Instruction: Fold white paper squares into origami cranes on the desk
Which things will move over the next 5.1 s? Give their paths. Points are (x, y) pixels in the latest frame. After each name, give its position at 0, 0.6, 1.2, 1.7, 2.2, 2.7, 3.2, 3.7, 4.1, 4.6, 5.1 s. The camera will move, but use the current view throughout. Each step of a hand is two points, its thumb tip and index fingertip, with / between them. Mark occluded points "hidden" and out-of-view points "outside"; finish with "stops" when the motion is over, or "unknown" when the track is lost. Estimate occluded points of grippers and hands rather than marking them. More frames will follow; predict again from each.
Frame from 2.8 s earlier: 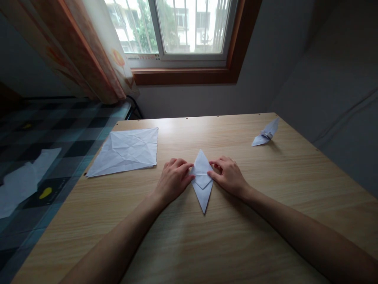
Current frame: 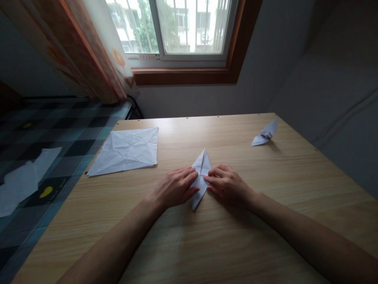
partly folded white paper crane: (200, 177) (200, 177) (201, 176) (200, 175) (200, 175) (202, 177) (203, 174) stops
left hand: (199, 188)/(199, 180) (192, 186)/(197, 183) (200, 202)/(199, 179) (196, 217)/(198, 174) (196, 217)/(199, 175) (196, 181)/(195, 168) (196, 171)/(193, 167) (195, 174)/(194, 171) (181, 168)/(184, 165) (200, 184)/(202, 184) (199, 179)/(198, 183)
right hand: (208, 186)/(204, 181) (204, 187)/(203, 183) (206, 190)/(208, 191) (220, 177)/(212, 170) (213, 176)/(208, 177) (217, 167)/(213, 168) (213, 170)/(210, 173) (221, 171)/(222, 173) (216, 172)/(214, 179) (208, 187)/(210, 184) (212, 179)/(214, 183)

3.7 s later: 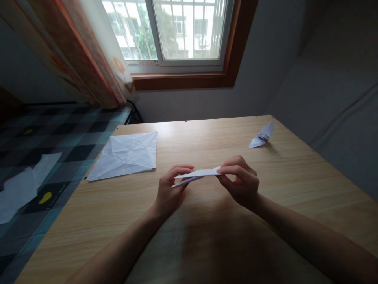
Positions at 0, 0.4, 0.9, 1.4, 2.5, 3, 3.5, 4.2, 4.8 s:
left hand: (193, 177)/(193, 174) (180, 172)/(182, 168) (199, 187)/(200, 187) (198, 182)/(197, 187) (198, 181)/(204, 177) (197, 190)/(203, 183) (196, 189)/(205, 180) (204, 209)/(204, 179) (203, 205)/(205, 181)
right hand: (219, 174)/(219, 176) (215, 175)/(212, 182) (206, 191)/(209, 187) (210, 182)/(212, 186) (207, 178)/(212, 181) (210, 178)/(217, 180) (216, 179)/(222, 176) (205, 171)/(202, 163) (206, 169)/(203, 169)

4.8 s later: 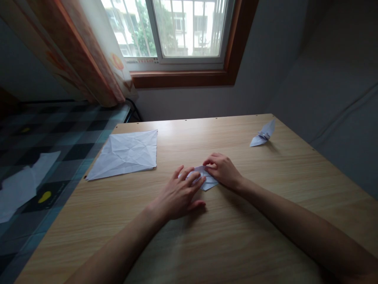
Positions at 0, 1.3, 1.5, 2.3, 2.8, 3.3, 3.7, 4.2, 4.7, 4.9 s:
left hand: (204, 203)/(206, 180) (203, 201)/(203, 184) (203, 201)/(203, 184) (201, 200)/(202, 183) (203, 202)/(202, 185) (202, 201)/(203, 183) (202, 201)/(202, 183) (202, 201)/(200, 183) (202, 200)/(204, 177) (201, 193)/(203, 179)
right hand: (207, 167)/(204, 168) (206, 175)/(203, 178) (205, 175)/(204, 178) (211, 178)/(205, 175) (209, 178)/(207, 176) (209, 180)/(202, 176) (209, 180)/(202, 177) (212, 182)/(207, 181) (210, 170)/(210, 168) (208, 173)/(205, 167)

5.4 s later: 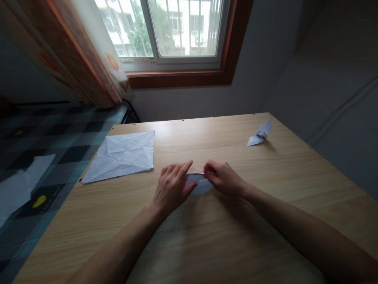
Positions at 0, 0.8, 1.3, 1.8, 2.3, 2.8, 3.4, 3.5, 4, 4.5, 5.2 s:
left hand: (194, 183)/(191, 163) (195, 190)/(194, 192) (195, 182)/(190, 189) (194, 180)/(190, 186) (192, 180)/(190, 182) (192, 189)/(198, 187) (194, 191)/(203, 185) (193, 190)/(202, 185) (196, 191)/(201, 183) stops
right hand: (207, 174)/(204, 176) (206, 187)/(207, 191) (203, 181)/(209, 183) (203, 179)/(206, 181) (202, 180)/(205, 181) (206, 180)/(210, 179) (202, 171)/(196, 163) (203, 172)/(197, 164) (202, 175)/(199, 177) (202, 178)/(200, 179) (208, 176)/(203, 176)

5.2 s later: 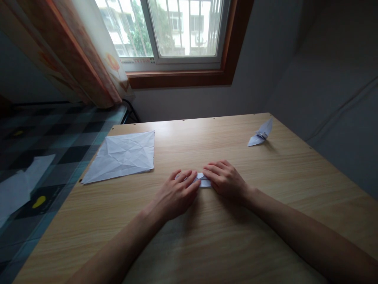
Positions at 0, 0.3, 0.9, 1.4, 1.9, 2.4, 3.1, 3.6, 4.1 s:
partly folded white paper crane: (202, 180) (201, 181) (200, 182) (197, 171) (195, 175) (194, 176) (196, 174) stops
left hand: (196, 191)/(200, 183) (196, 191)/(199, 184) (193, 183)/(194, 183) (193, 171)/(185, 164) (195, 173)/(195, 180) (195, 171)/(194, 175) (191, 171)/(185, 166) stops
right hand: (209, 177)/(203, 176) (208, 181)/(206, 183) (204, 181)/(203, 179) (199, 171)/(207, 167) (197, 171)/(199, 176) (194, 173)/(198, 175) (203, 163)/(201, 167) (202, 167)/(205, 165) (196, 174)/(201, 169)

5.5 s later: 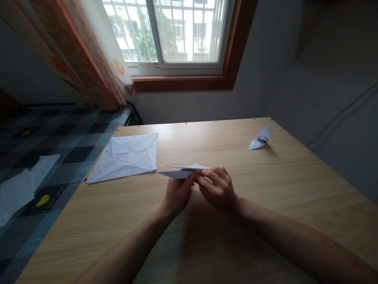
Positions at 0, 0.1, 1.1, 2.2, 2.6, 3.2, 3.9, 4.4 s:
partly folded white paper crane: (190, 170) (190, 170) (191, 172) (192, 178) (192, 175) (197, 183) (198, 187) (198, 188)
left hand: (195, 175)/(194, 182) (193, 173)/(194, 181) (199, 178)/(200, 174) (195, 172)/(194, 175) (194, 173)/(190, 174) (188, 173)/(181, 156) (190, 190)/(197, 184) (190, 184)/(193, 186)
right hand: (199, 179)/(195, 181) (200, 180)/(195, 181) (200, 173)/(198, 172) (195, 184)/(199, 174) (195, 188)/(196, 167) (202, 190)/(199, 169) (207, 186)/(197, 185) (206, 185)/(200, 185)

